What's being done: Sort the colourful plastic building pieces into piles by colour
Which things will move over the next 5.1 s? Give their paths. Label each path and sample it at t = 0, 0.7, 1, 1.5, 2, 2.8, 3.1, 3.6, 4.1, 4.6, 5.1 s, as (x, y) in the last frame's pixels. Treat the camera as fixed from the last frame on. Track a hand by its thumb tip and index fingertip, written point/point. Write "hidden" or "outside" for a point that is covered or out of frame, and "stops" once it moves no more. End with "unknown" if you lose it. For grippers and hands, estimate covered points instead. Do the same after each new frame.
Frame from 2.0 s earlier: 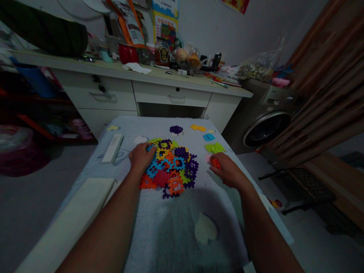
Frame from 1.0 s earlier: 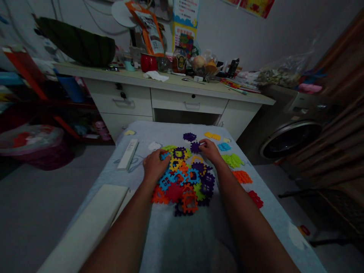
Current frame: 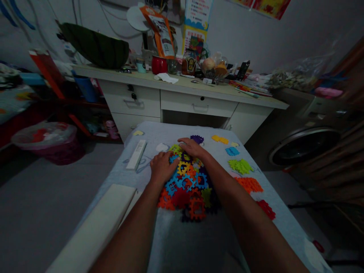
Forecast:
lime green building piece: (176, 149) (176, 153) (178, 151) (214, 150) (234, 164) hidden hidden hidden hidden hidden hidden
yellow frame building piece: hidden hidden hidden (205, 164) (205, 164) (204, 163) (204, 164) (207, 156) (206, 160) (216, 142) hidden
left hand: (178, 158)/(173, 153) (170, 150)/(172, 154) (171, 151)/(173, 155) (176, 157)/(176, 158) stops
right hand: (180, 145)/(177, 144) (180, 155)/(175, 151) (183, 152)/(180, 148) (219, 152)/(218, 149) (239, 165)/(235, 161) (208, 164)/(206, 161) (209, 164)/(206, 163) (212, 157)/(209, 156) (209, 166)/(206, 158) (214, 148)/(217, 140) unknown

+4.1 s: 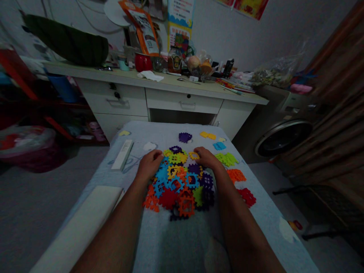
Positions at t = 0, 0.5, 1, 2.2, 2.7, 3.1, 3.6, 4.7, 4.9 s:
yellow frame building piece: (194, 155) (203, 138) hidden (210, 135) stops
purple frame building piece: (175, 149) (175, 149) (175, 149) (175, 149) (188, 137) (186, 136) (185, 136) hidden hidden
purple frame building piece: hidden hidden hidden hidden (180, 153) (180, 153) (180, 153) (180, 146) (181, 143)
right hand: (197, 161)/(194, 154) (202, 144)/(204, 137) unknown

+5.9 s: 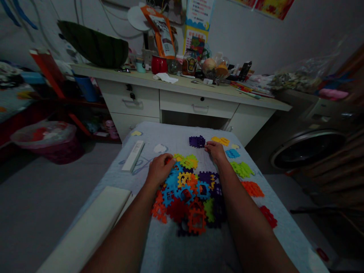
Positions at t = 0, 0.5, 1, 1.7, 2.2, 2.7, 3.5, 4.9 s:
solid yellow building piece: (192, 159) (192, 159) (192, 161) (195, 165) (204, 154) (230, 137) (220, 140) (226, 141)
lime green building piece: hidden hidden hidden hidden (185, 165) (185, 165) (185, 165) (232, 166)
right hand: (205, 146)/(207, 144) (197, 152)/(195, 151) (195, 169)/(190, 160) (195, 162)/(193, 161) (207, 150)/(207, 150) (232, 138)/(232, 135) (222, 141)/(219, 138) (234, 164)/(232, 160)

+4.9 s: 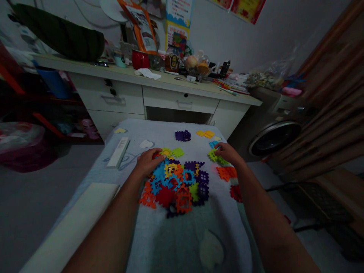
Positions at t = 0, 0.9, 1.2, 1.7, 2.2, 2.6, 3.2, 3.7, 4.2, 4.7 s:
solid lime green building piece: (177, 152) (177, 153) (175, 153) (192, 150) (232, 153) (227, 157) stops
stack of red building pieces: (236, 193) (236, 193) (236, 193) (236, 193) (236, 193) (236, 193) (236, 193) (242, 191) (240, 194) (243, 196)
folded white paper bag: (77, 225) (77, 225) (77, 225) (77, 225) (77, 225) (77, 225) (77, 225) (77, 225) (77, 225) (83, 219)
right hand: (216, 153)/(214, 150) (182, 154)/(181, 150) (177, 159)/(176, 149) (196, 149)/(194, 145) (235, 152)/(235, 150) (233, 157)/(233, 156) (219, 176)/(223, 166) (233, 190)/(236, 183) (235, 198)/(235, 186) (240, 200)/(237, 187)

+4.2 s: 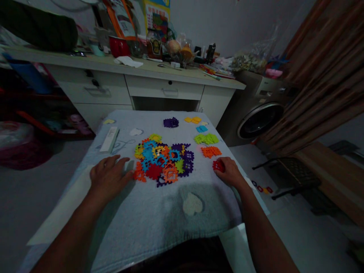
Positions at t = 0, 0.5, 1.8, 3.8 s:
purple window building piece: (189, 155) (189, 155) (190, 156) (168, 125)
folded white paper bag: (65, 205) (85, 193) (90, 195) (79, 202)
left hand: (131, 168)/(128, 160) (111, 181)/(102, 173) (98, 190)/(91, 176) (61, 185)/(68, 174)
right hand: (216, 170)/(217, 161) (220, 171)/(219, 162) (193, 161)/(190, 153) (172, 131)/(170, 126)

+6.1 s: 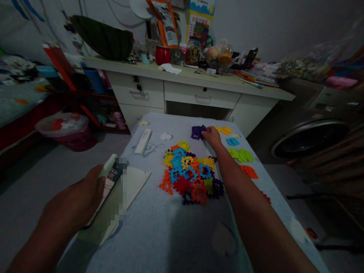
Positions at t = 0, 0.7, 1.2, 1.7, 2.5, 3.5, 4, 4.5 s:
yellow building piece: (208, 162) (208, 162) (203, 162) (202, 163) (200, 163) (201, 164) (202, 165) (205, 165)
left hand: (104, 177)/(103, 169) (95, 176)/(99, 176) (90, 176)/(94, 179) (87, 178)/(94, 176) (95, 179)/(94, 177) (90, 178)/(90, 181) (91, 179)/(92, 180) (95, 177)/(95, 179)
right hand: (203, 133)/(205, 130) (209, 159)/(207, 155) (208, 162)/(206, 159) (208, 163)/(206, 161) (205, 164)/(203, 165) (204, 162)/(203, 167) (208, 161)/(205, 164) (211, 161)/(208, 157)

